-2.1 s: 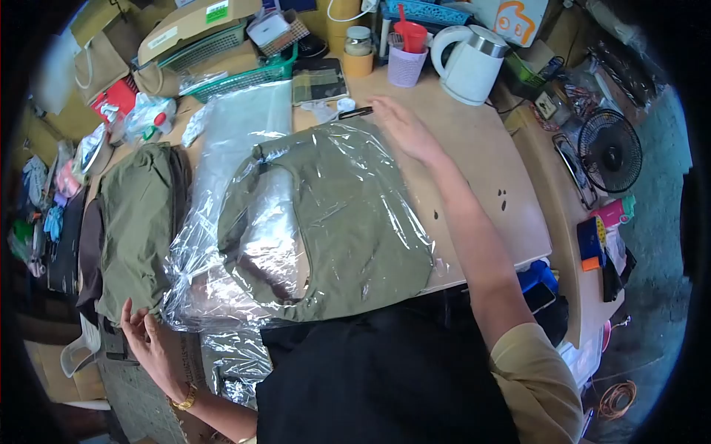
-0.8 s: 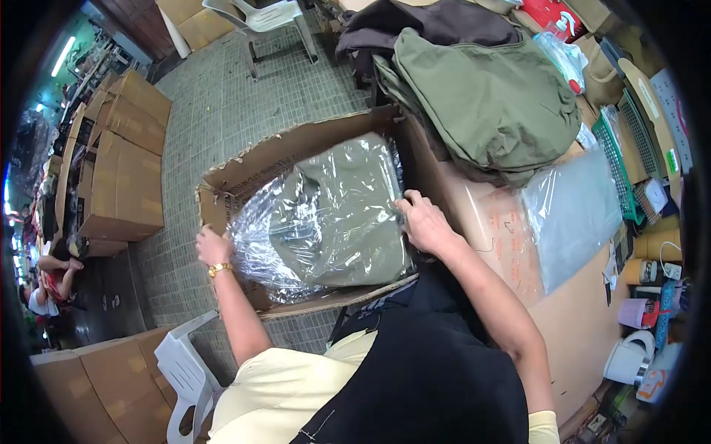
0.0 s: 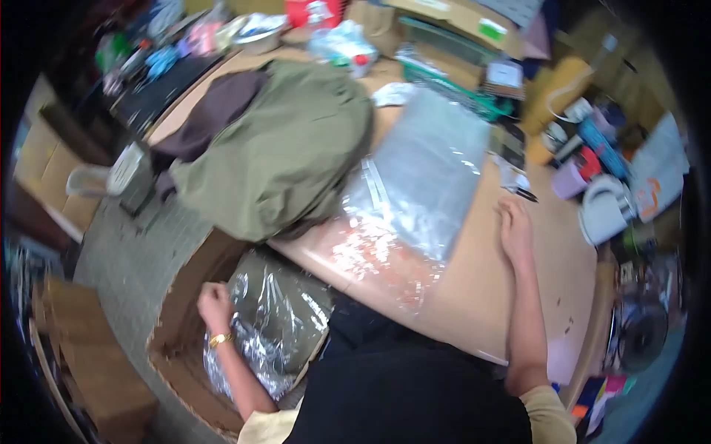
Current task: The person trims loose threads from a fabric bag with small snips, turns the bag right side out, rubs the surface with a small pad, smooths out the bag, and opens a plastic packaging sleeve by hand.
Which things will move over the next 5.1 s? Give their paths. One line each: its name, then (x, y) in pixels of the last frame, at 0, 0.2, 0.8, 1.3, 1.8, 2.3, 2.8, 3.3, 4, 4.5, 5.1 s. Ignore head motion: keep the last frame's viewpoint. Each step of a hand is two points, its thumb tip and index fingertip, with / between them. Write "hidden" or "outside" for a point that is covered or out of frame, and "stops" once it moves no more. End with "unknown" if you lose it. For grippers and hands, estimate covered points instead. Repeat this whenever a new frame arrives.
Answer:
small black thread snips: (526, 194) (521, 192) (523, 216) (528, 223) (534, 232) (540, 239) (537, 252) hidden hidden hidden (498, 260)
olive fabric bag with dark lining: (272, 150) (272, 150) (293, 127) (413, 247) (422, 236) (420, 255) (420, 253) (431, 261) (450, 273) (459, 276) (459, 276)
left hand: (223, 282)/(219, 285) (272, 234)/(257, 186) (394, 159)/(390, 150) (487, 337)/(495, 313) (512, 234)/(509, 225) (508, 272)/(504, 261) (511, 236)/(507, 240) (362, 248)/(357, 212) (417, 205)/(407, 194) (425, 311)/(435, 273) (464, 251)/(464, 231)
right hand: (507, 208)/(504, 201) (527, 202)/(529, 193) (518, 222)/(528, 215) (555, 243)/(556, 228) (551, 220)/(541, 214) (547, 226)/(545, 223) (553, 242)/(546, 239) (539, 232)/(537, 236) (444, 198)/(441, 198) (447, 266)/(435, 224) (490, 256)/(502, 256)

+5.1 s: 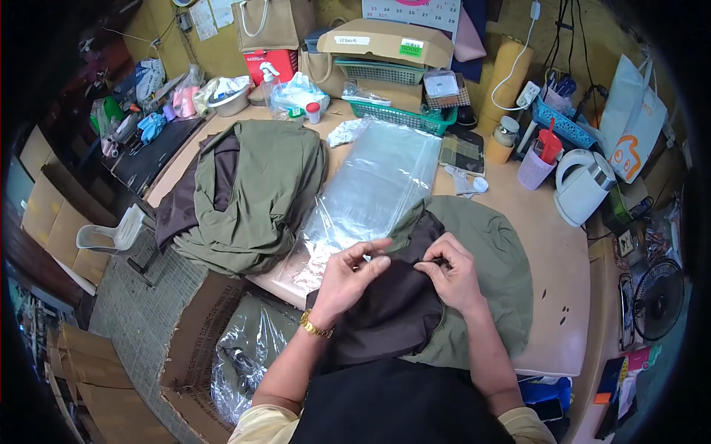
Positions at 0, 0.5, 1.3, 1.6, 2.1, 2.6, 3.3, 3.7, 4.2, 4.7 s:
small black thread snips: (438, 263) (453, 277) (455, 275) (437, 289) (444, 286) (448, 276) (431, 271) (422, 282) (425, 263) (417, 270)
left hand: (386, 258)/(388, 241) (334, 247)/(341, 237) (325, 268)/(330, 253) (397, 280)/(394, 254) (325, 257)/(327, 256) (334, 267)/(343, 279) (369, 288)/(358, 243) (388, 261)/(390, 265) (378, 250)/(383, 260) (387, 252)/(388, 263)
right hand: (418, 259)/(431, 258) (440, 269)/(445, 268) (436, 272)/(453, 268) (423, 283)/(437, 280) (436, 281)/(442, 279) (436, 276)/(442, 268) (405, 263)/(413, 265) (405, 271)/(412, 270) (433, 276)/(434, 250) (420, 278)/(430, 272)

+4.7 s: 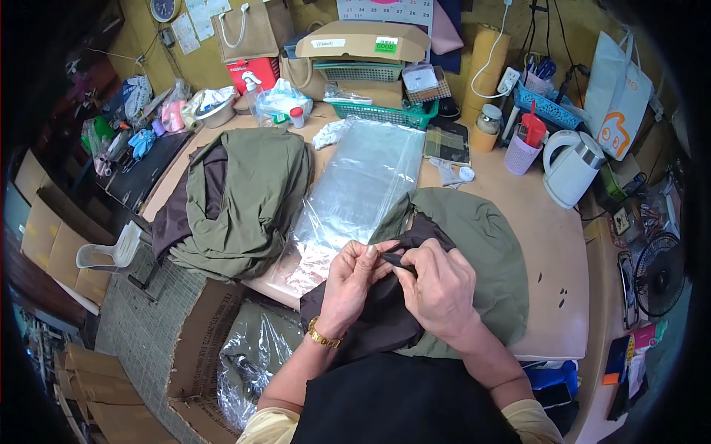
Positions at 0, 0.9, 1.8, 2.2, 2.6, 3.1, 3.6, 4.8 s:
small black thread snips: (398, 260) (426, 229) (400, 264) (404, 248) (379, 267) (382, 265) (389, 262) (422, 253)
left hand: (369, 244)/(371, 255) (379, 259)/(377, 257) (357, 261)/(355, 266) (339, 255)/(345, 265) (348, 256)/(354, 265) (351, 256)/(355, 266) (356, 262)/(361, 270) (353, 250)/(341, 222)
right hand: (403, 267)/(410, 260) (409, 229)/(419, 224) (385, 270)/(392, 257) (393, 259)/(404, 234) (384, 276)/(396, 272) (387, 274)/(402, 272) (389, 271)/(407, 273) (402, 249)/(409, 253)

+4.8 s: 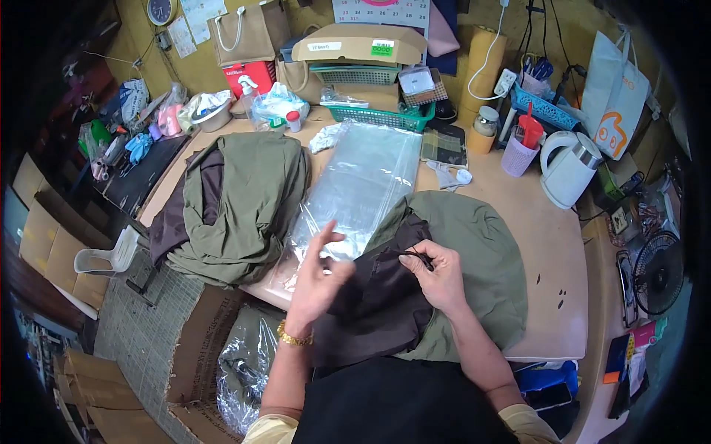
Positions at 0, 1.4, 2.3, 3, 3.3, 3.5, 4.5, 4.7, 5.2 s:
small black thread snips: (420, 258) (428, 258) (482, 223) (484, 223) (431, 228) (389, 232) (384, 251) (369, 258) (364, 256)
olive fabric bag with dark lining: (422, 286) (426, 289) (431, 281) (446, 265) (454, 267) (446, 263) stops
left hand: (351, 255)/(339, 228) (375, 254)/(380, 263) (285, 234)/(293, 250) (356, 239)/(346, 252) (371, 229)/(371, 236) (349, 240)/(342, 254) (331, 259)/(339, 270) (323, 252)/(336, 259) (325, 253)/(338, 260)
right hand: (401, 254)/(407, 257) (415, 244)/(423, 237) (464, 213)/(466, 226) (476, 219)/(476, 222) (393, 227)/(395, 206) (382, 226)/(387, 231) (387, 256)/(378, 241) (377, 264)/(370, 253) (370, 258)/(369, 252)

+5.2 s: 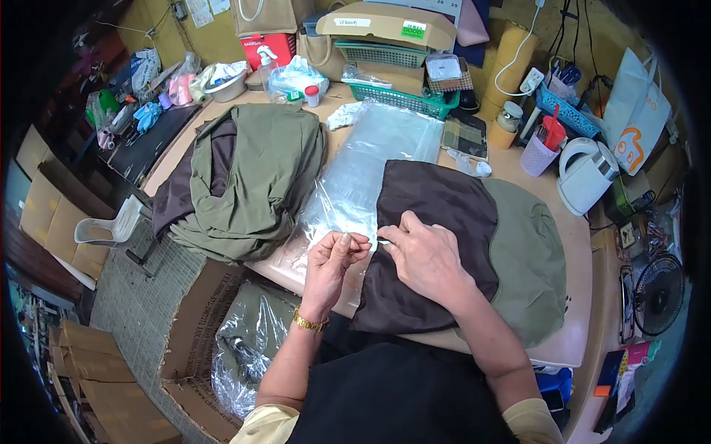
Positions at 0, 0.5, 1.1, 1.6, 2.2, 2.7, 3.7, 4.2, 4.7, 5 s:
small black thread snips: (386, 241) (383, 248) (385, 252) (412, 234) (409, 247) (428, 236) (435, 236) (433, 238) stops
olive fabric bag with dark lining: (467, 253) (465, 253) (464, 254) (463, 252) (469, 253) (475, 255) (483, 260) stops
left hand: (343, 234)/(356, 243) (344, 233)/(356, 242) (342, 233)/(354, 242) (332, 236)/(312, 220) (326, 227)/(324, 236) (347, 229)/(345, 241) (401, 235)/(401, 240) (353, 221)/(355, 237) (386, 239)/(383, 242) (376, 239)/(377, 247)
right hand: (392, 244)/(391, 238) (390, 249)/(392, 246) (391, 261)/(393, 248) (407, 234)/(411, 225) (399, 244)/(409, 234) (417, 228)/(425, 230) (424, 226)/(432, 228) (422, 228)/(430, 230) (418, 231)/(426, 232) (417, 231)/(425, 232)

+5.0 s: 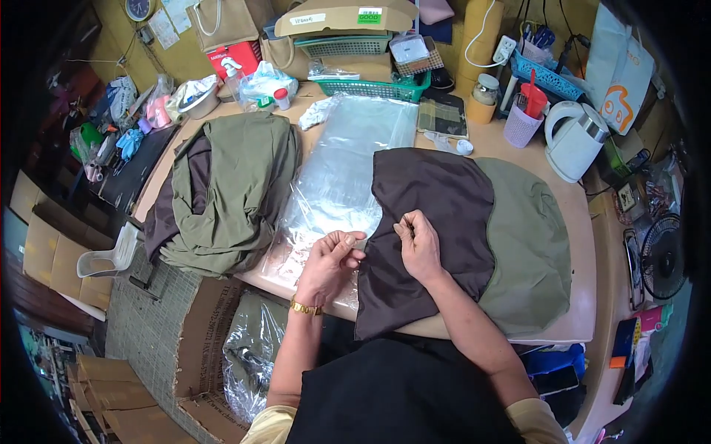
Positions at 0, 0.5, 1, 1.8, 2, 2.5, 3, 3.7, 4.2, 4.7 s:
small black thread snips: (409, 230) (378, 244) (407, 224) (392, 233) (386, 247) (407, 231) (395, 236) (361, 252) (401, 220) (427, 175)
olive fabric bag with dark lining: (467, 244) (461, 241) (463, 241) (459, 239) (457, 239) (457, 240) (456, 237) (453, 237) (466, 235) (484, 209)
left hand: (353, 236)/(356, 244) (349, 234)/(358, 243) (302, 238)/(316, 245) (341, 242)/(346, 250) (341, 241)/(343, 245) (359, 263)/(354, 271) (343, 240)/(351, 244) (338, 241)/(346, 250) (375, 272)/(368, 277) (367, 241)/(363, 233)
right hand: (395, 221)/(405, 222) (382, 249)/(381, 231) (391, 224)/(406, 205) (381, 232)/(386, 219) (378, 253)/(378, 236) (392, 227)/(397, 218) (388, 237)/(394, 224) (366, 255)/(367, 240) (389, 222)/(402, 207) (424, 177)/(431, 176)

